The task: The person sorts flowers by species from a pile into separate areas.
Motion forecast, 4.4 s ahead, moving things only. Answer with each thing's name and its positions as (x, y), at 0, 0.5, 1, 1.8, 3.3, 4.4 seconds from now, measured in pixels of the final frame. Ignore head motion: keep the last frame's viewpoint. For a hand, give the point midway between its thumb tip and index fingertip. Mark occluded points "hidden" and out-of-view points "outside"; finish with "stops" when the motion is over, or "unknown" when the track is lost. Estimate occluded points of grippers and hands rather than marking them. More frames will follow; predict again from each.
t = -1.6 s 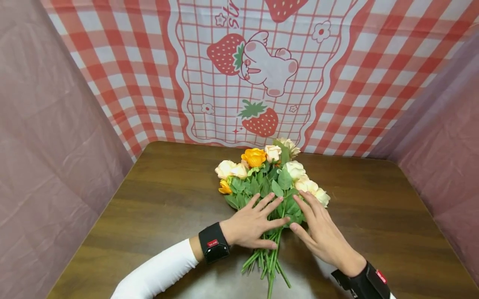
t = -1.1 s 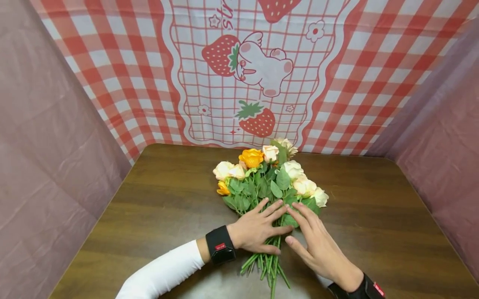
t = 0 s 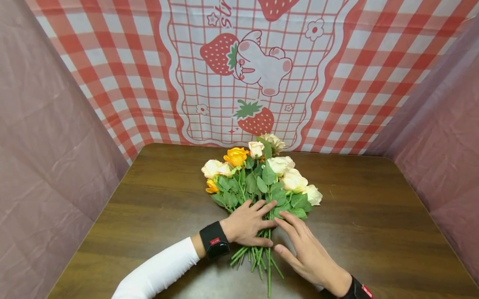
pile of mixed flowers: (253, 191) (245, 190) (235, 190) (221, 191) (189, 190) (166, 188)
cream-white rose: (272, 195) (264, 193) (254, 193) (239, 194) (207, 192) (181, 190)
peach rose with drooping petal: (283, 201) (275, 199) (266, 198) (252, 198) (220, 195) (196, 195)
left hand: (281, 230) (274, 227) (263, 229) (248, 228) (217, 225) (192, 222)
right hand: (280, 231) (268, 236) (266, 237) (264, 247) (265, 252) (261, 253)

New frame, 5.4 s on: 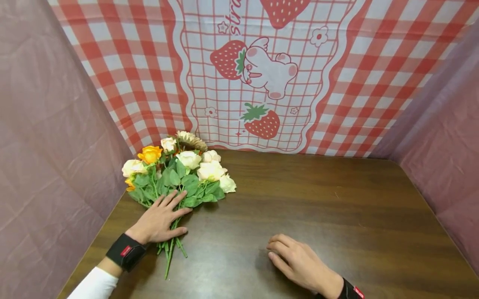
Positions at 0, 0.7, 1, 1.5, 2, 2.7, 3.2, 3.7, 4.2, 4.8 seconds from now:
cream-white rose: (183, 188) (191, 188) (191, 188) (192, 188) (191, 187) (200, 174) (240, 178) (263, 191) (284, 184) (349, 170)
left hand: (194, 218) (193, 208) (193, 217) (190, 220) (188, 221) (199, 210) (243, 220) (267, 230) (268, 229) (261, 223)
right hand: (272, 251) (274, 224) (282, 219) (294, 207) (303, 205) (294, 211) (263, 233) (268, 227) (279, 220) (350, 197)

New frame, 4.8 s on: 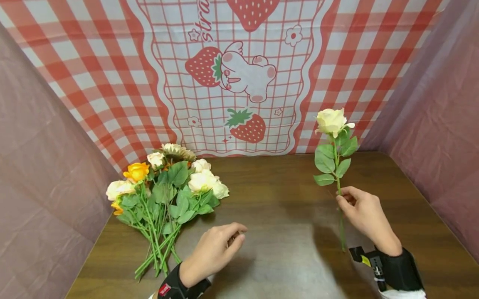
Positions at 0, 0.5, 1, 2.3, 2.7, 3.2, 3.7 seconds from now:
cream-white rose: (336, 169) (351, 193) (353, 197) (348, 194) stops
right hand: (340, 195) (365, 214) (365, 219) (322, 196) (314, 201) (313, 204) (312, 206)

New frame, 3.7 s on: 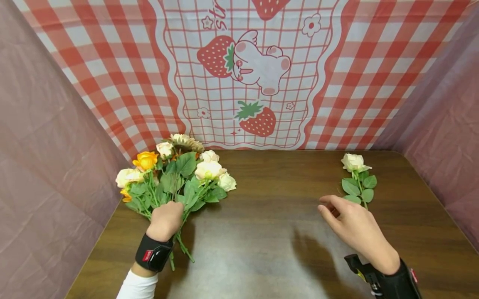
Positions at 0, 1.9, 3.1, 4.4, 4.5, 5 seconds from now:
peach rose with drooping petal: (194, 194) (258, 191) (325, 172) (348, 196) stops
left hand: (183, 215) (249, 222) (263, 237) (263, 239) stops
right hand: (322, 204) (277, 240) (319, 210) (361, 227) stops

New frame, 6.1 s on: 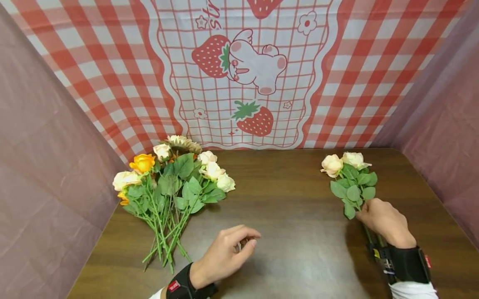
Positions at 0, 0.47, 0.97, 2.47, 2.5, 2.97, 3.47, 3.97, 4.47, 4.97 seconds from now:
peach rose: (196, 193) (196, 193) (196, 193) (194, 185) (194, 185) (196, 175) (217, 180) (246, 194) (252, 202) (271, 190)
left hand: (261, 237) (205, 205) (191, 220) (187, 216) (187, 215) (191, 208) (220, 216) (249, 239) (259, 244) (261, 239)
right hand: (365, 216) (346, 201) (335, 203) (332, 206) (332, 206) (328, 207) (299, 222) (264, 237) (260, 249) (267, 233)

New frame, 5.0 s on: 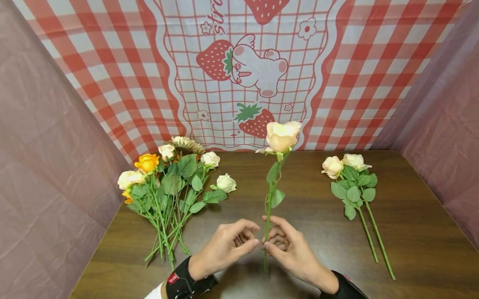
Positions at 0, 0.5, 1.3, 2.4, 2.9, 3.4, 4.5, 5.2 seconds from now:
peach rose: (272, 187) (326, 158) (358, 179) (356, 186) stops
left hand: (262, 236) (261, 233) (262, 234) (263, 236) (264, 237) (262, 237) (186, 207) (188, 214)
right hand: (268, 230) (316, 198) (362, 211) (367, 222) unknown

